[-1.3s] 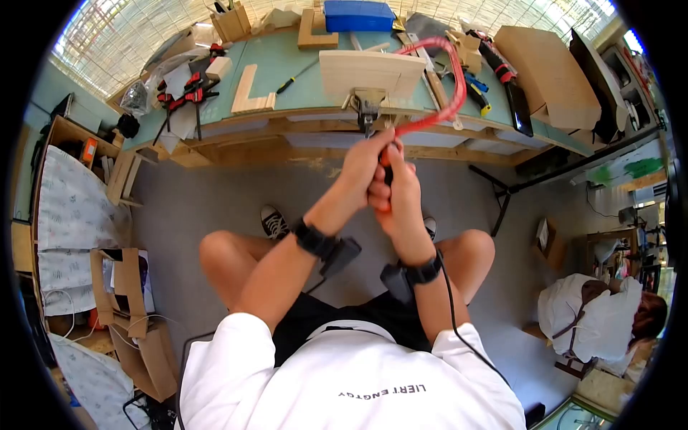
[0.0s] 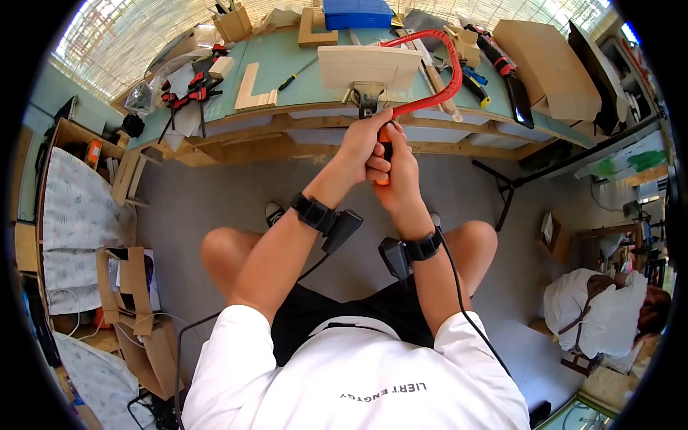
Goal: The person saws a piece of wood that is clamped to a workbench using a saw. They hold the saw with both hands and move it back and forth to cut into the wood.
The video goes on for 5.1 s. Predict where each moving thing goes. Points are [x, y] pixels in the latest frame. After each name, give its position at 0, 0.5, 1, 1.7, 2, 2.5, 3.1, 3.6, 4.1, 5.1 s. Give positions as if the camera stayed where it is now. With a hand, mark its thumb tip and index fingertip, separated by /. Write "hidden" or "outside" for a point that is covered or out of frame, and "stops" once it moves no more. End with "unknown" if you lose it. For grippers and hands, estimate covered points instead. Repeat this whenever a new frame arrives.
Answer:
red coping saw with orange and black handle: [424, 104] [426, 137] [423, 136] [422, 127] [423, 127] [423, 136] [425, 127] [429, 145] [428, 138] [422, 115]
left hand: [388, 107]/[394, 134] [391, 130]/[399, 160] [382, 120]/[397, 149] [383, 113]/[398, 141] [385, 117]/[397, 147] [387, 126]/[399, 155] [383, 117]/[398, 145] [387, 134]/[404, 164] [391, 138]/[400, 161] [383, 117]/[393, 139]
right hand: [393, 124]/[387, 127] [390, 152]/[384, 157] [393, 139]/[392, 149] [391, 129]/[389, 140] [389, 133]/[387, 146] [388, 144]/[388, 158] [389, 135]/[384, 151] [392, 155]/[388, 170] [395, 152]/[386, 156] [393, 125]/[383, 134]

